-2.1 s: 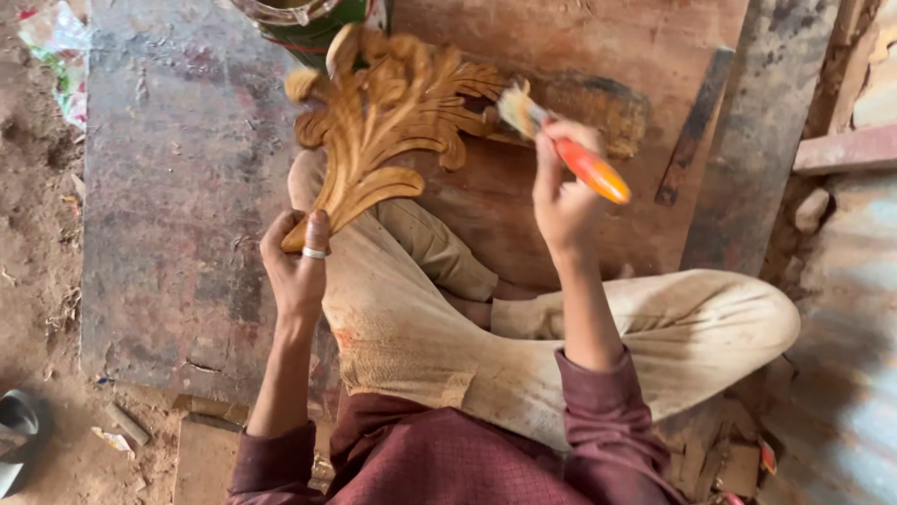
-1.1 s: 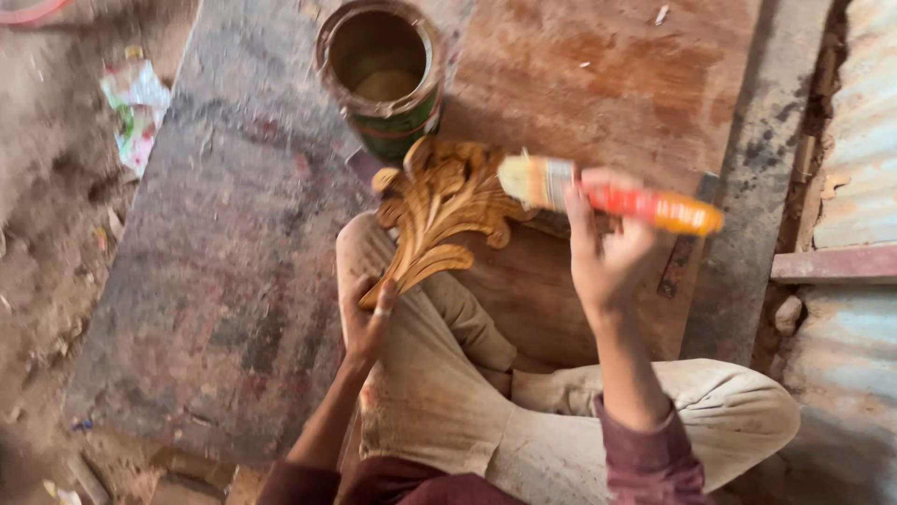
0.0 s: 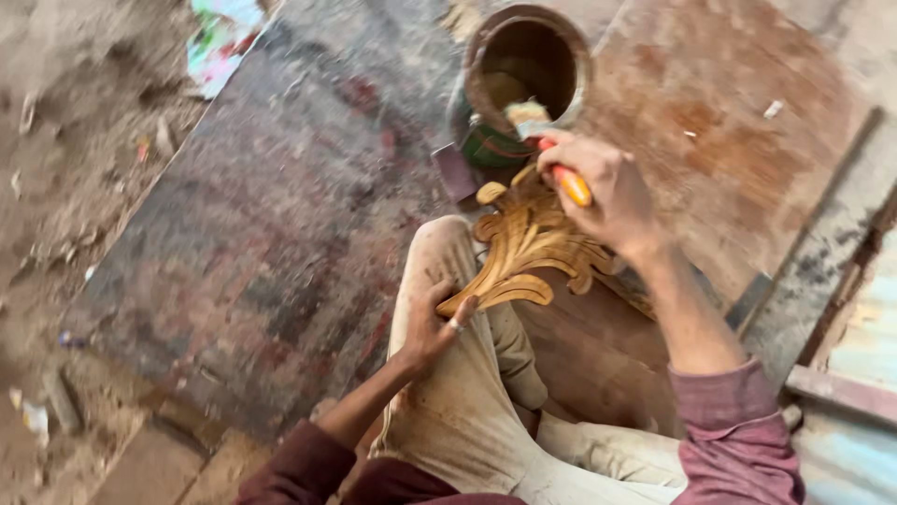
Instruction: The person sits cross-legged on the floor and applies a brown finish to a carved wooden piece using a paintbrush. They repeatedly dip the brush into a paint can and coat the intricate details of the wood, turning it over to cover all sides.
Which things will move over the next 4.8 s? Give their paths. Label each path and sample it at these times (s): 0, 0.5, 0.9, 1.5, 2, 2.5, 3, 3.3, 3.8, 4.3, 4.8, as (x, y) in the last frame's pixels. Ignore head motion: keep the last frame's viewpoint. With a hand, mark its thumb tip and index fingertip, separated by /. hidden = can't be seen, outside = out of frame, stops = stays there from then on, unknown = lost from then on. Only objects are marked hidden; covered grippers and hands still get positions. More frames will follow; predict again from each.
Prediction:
carved wooden leaf ornament: (530, 245) (555, 254) (562, 244) (759, 295) (813, 312) (788, 291) (745, 265) (626, 241) (572, 269) (580, 281) (582, 277)
paintbrush with red-orange handle: (549, 149) (658, 187) (725, 265) (798, 407) (788, 404) (775, 396) (805, 412) (792, 410) (757, 377) (743, 356) (670, 303)
left hand: (478, 303)/(468, 306) (487, 304)/(470, 309) (485, 295)/(475, 296) (674, 321)/(656, 308) (771, 309)/(752, 287) (728, 294)/(725, 267) (666, 273)/(670, 252) (547, 279)/(547, 272) (484, 302)/(491, 307) (501, 312)/(507, 318) (506, 311)/(511, 319)
right hand: (564, 180)/(555, 165) (679, 201)/(688, 197) (756, 294)/(754, 291) (814, 435)/(804, 433) (809, 427)/(801, 426) (795, 421)/(786, 421) (806, 415)/(814, 420) (784, 403)/(800, 409) (745, 372)/(763, 377) (729, 348)/(751, 352) (660, 301)/(678, 300)

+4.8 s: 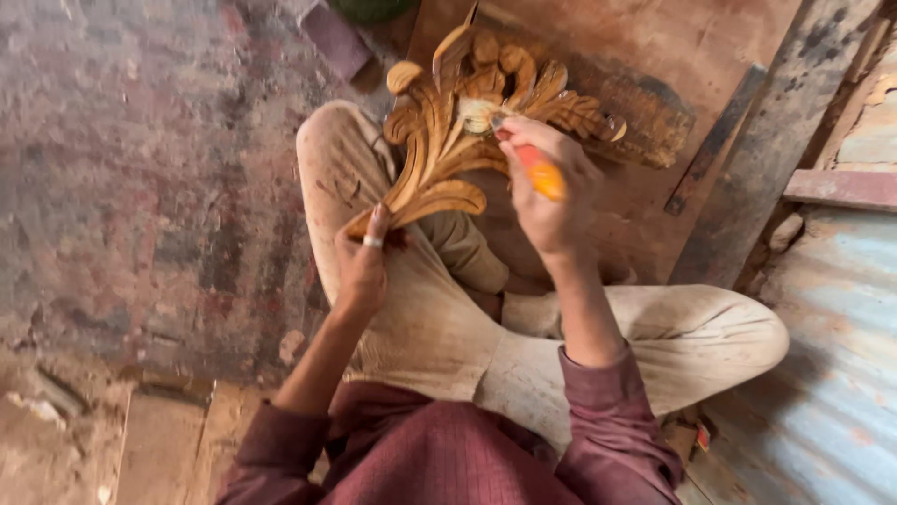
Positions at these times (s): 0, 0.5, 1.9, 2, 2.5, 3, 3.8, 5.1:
carved wooden leaf ornament: (455, 133) (452, 133) (455, 149) (467, 135) (580, 144) (548, 136) (538, 146) (539, 150)
paintbrush with red-orange handle: (516, 144) (547, 159) (560, 157) (629, 170) (729, 362) (687, 284) (604, 189) (648, 110)
left hand: (382, 210)/(398, 214) (384, 209)/(400, 209) (395, 207)/(406, 204) (410, 210)/(410, 196) (488, 234)/(530, 215) (470, 243)/(501, 222) (467, 249)/(485, 233) (467, 245)/(491, 221)
right hand: (507, 145)/(521, 137) (534, 160)/(549, 154) (547, 139)/(563, 135) (617, 178)/(643, 177) (728, 361)/(748, 379) (670, 279)/(703, 293) (603, 179)/(608, 178) (647, 107)/(650, 118)

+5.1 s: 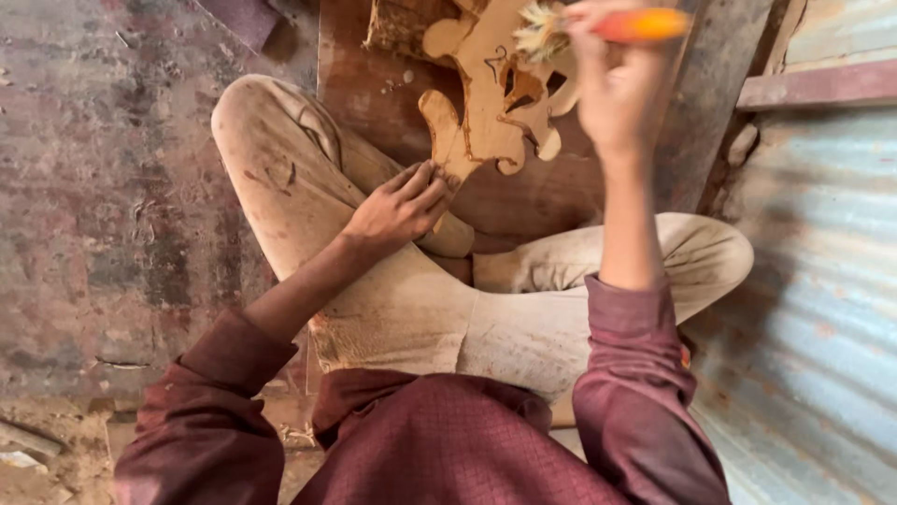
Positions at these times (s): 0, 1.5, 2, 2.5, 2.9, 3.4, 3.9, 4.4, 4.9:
carved wooden leaf ornament: (488, 91) (486, 81) (484, 78) (479, 68) (476, 74) (540, 91) (488, 89) (489, 87) (496, 94)
paintbrush with red-orange handle: (596, 25) (592, 132) (602, 112) (688, 96) (674, 139) (666, 161) (602, 139) (567, 154) (586, 177)
left hand: (430, 206)/(450, 177) (424, 200)/(449, 170) (422, 198)/(447, 168) (390, 185)/(403, 133) (408, 168)/(407, 159) (436, 163)/(439, 141) (406, 171)/(410, 151) stops
right hand: (595, 22)/(600, 35) (568, 137)/(573, 135) (595, 106)/(602, 108) (662, 85)/(668, 90) (657, 126)/(668, 130) (648, 146)/(662, 149) (576, 130)/(581, 130) (556, 152)/(563, 155) (575, 163)/(584, 162)

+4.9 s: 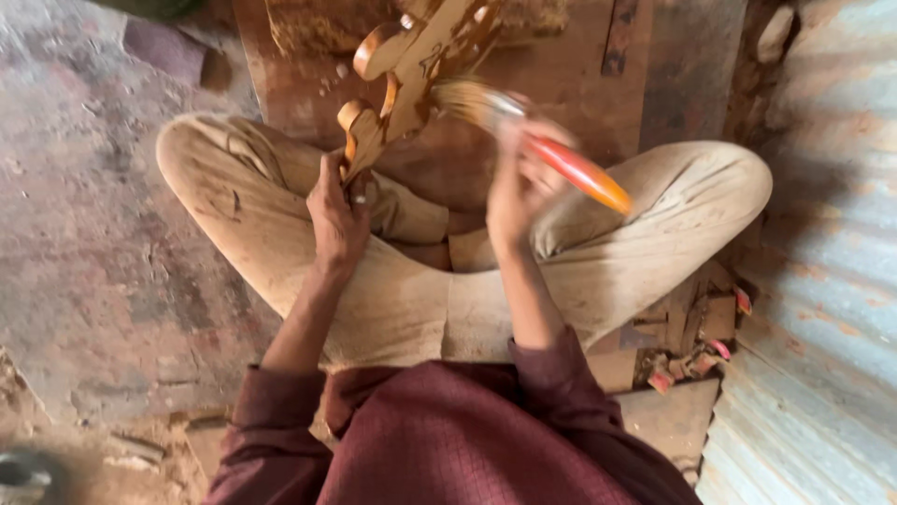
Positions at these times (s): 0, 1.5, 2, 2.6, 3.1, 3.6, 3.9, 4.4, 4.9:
carved wooden leaf ornament: (413, 70) (407, 80) (405, 78) (408, 65) (381, 52) (410, 69) (381, 58) (350, 72) (309, 96)
paintbrush with red-orange handle: (530, 137) (544, 107) (557, 78) (540, 100) (544, 32) (658, 109) (584, 104) (631, 112) (470, 70)
left hand: (354, 179)/(350, 153) (357, 182)/(350, 161) (361, 181)/(353, 161) (360, 173)/(349, 153) (357, 165)/(349, 147) (330, 207)/(362, 188) (322, 210)/(358, 196) (317, 208)/(350, 192) (321, 211)/(349, 197)
right hand: (511, 125)/(523, 121) (524, 95)/(537, 88) (541, 69)/(551, 68) (505, 86)/(514, 86) (516, 35)/(527, 34) (646, 90)/(653, 96) (566, 95)/(585, 95) (588, 91)/(618, 84) (450, 67)/(464, 65)

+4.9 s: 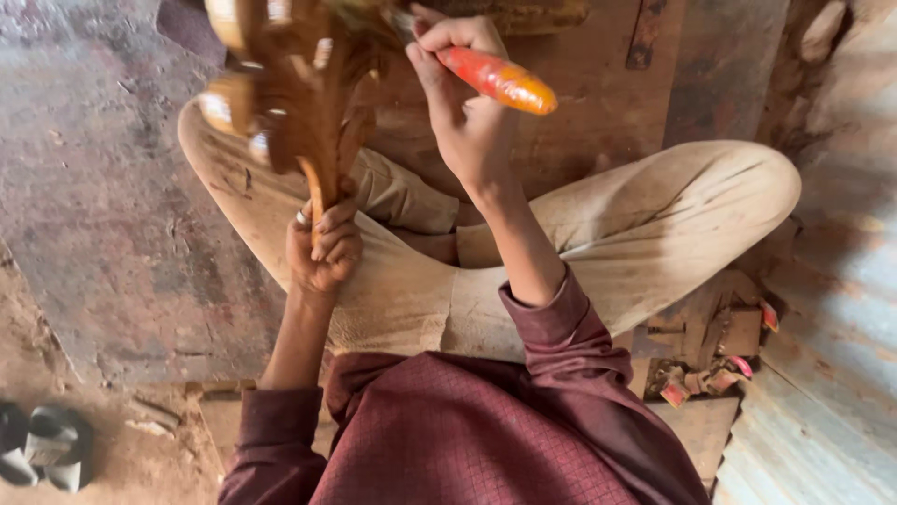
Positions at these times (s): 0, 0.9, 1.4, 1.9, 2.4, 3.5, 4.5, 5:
carved wooden leaf ornament: (297, 84) (350, 82) (358, 96) (378, 99) (361, 101) (311, 90) (337, 89) (324, 83)
paintbrush with red-orange handle: (448, 56) (512, 167) (433, 109) (552, 165) (516, 165) (505, 155) (482, 67) (522, 85)
left hand: (315, 200)/(343, 187) (328, 198)/(361, 194) (333, 200)/(362, 199) (333, 200)/(361, 200) (332, 201)/(363, 195) (326, 203)/(355, 195) (337, 200)/(365, 195) (331, 198)/(361, 190)
right hand: (429, 53)/(442, 50) (482, 162)/(513, 160) (409, 90)/(420, 84) (511, 155)/(539, 152) (496, 156)/(520, 153) (485, 155)/(507, 147) (440, 72)/(453, 67) (489, 91)/(504, 86)

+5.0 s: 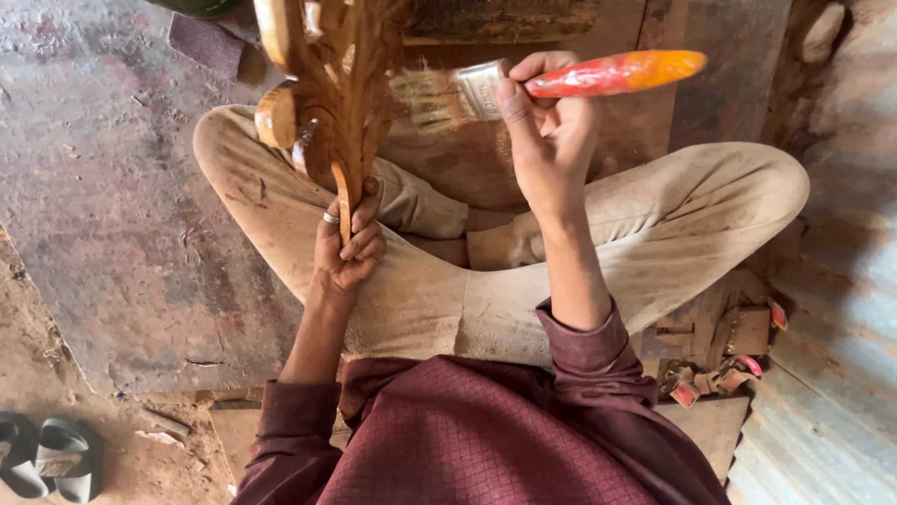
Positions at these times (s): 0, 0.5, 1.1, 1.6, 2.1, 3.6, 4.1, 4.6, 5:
carved wooden leaf ornament: (334, 81) (332, 77) (334, 79) (335, 78) (306, 62) (430, 38) (378, 87) (415, 52) outside
paintbrush with red-orange handle: (535, 84) (520, 86) (525, 96) (561, 52) (492, 47) hidden outside outside outside
left hand: (339, 197)/(369, 189) (340, 197)/(365, 192) (341, 195)/(371, 189) (342, 197)/(372, 191) (332, 190)/(356, 188) (426, 173)/(425, 151) (419, 174)/(437, 163) (438, 150)/(461, 144) (441, 128)/(446, 123)
right hand: (503, 89)/(518, 85) (488, 84)/(503, 80) (502, 92)/(516, 85) (539, 41)/(555, 41) (459, 34)/(472, 30) unknown

